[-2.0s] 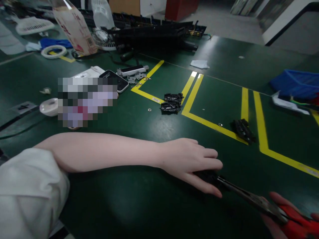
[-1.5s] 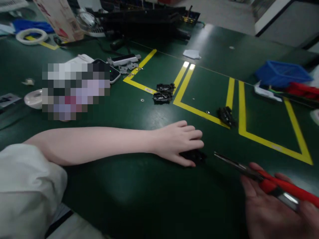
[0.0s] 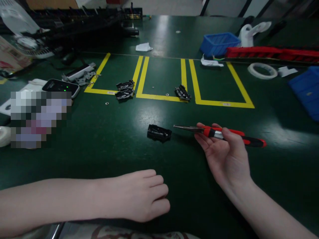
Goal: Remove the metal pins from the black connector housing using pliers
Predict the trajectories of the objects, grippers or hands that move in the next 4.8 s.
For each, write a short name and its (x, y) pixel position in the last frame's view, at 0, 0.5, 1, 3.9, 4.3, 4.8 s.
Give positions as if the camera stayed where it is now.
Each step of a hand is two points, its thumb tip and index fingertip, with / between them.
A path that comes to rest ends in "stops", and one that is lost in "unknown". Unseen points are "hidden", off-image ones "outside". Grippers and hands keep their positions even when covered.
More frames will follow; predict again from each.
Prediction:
red-handled needle-nose pliers: (215, 133) (215, 132) (215, 132) (211, 135) (213, 134) (203, 136)
left hand: (164, 203)/(158, 204) (162, 178)/(157, 175) (155, 173)/(153, 169) (111, 118)/(120, 108) (167, 145)/(170, 119) (169, 149)/(164, 135)
right hand: (222, 125)/(216, 123) (223, 124)/(215, 122) (223, 124)/(216, 123) (210, 132)/(213, 121) (210, 138)/(221, 122) (210, 138)/(214, 124)

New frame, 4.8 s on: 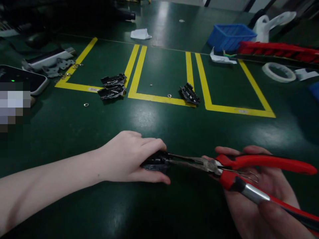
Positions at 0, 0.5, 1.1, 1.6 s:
red-handled needle-nose pliers: (230, 171) (222, 167) (225, 170) (229, 171)
right hand: (255, 188)/(245, 148) (241, 170)/(227, 147) (251, 181)/(237, 152) (253, 175)/(244, 152)

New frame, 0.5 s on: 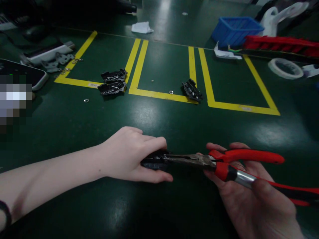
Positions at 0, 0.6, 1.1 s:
red-handled needle-nose pliers: (225, 165) (229, 168) (233, 169)
right hand: (247, 168)/(231, 144) (257, 180)/(242, 149) (260, 173)/(250, 149)

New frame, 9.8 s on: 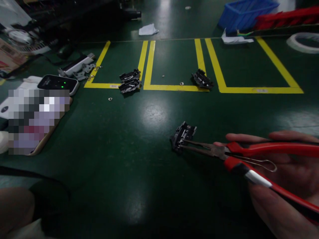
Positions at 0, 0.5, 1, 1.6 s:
red-handled needle-nose pliers: (239, 157) (237, 155) (246, 159) (240, 156)
right hand: (233, 170)/(271, 137) (234, 173)/(271, 135) (238, 177)/(272, 137) (240, 173)/(269, 136)

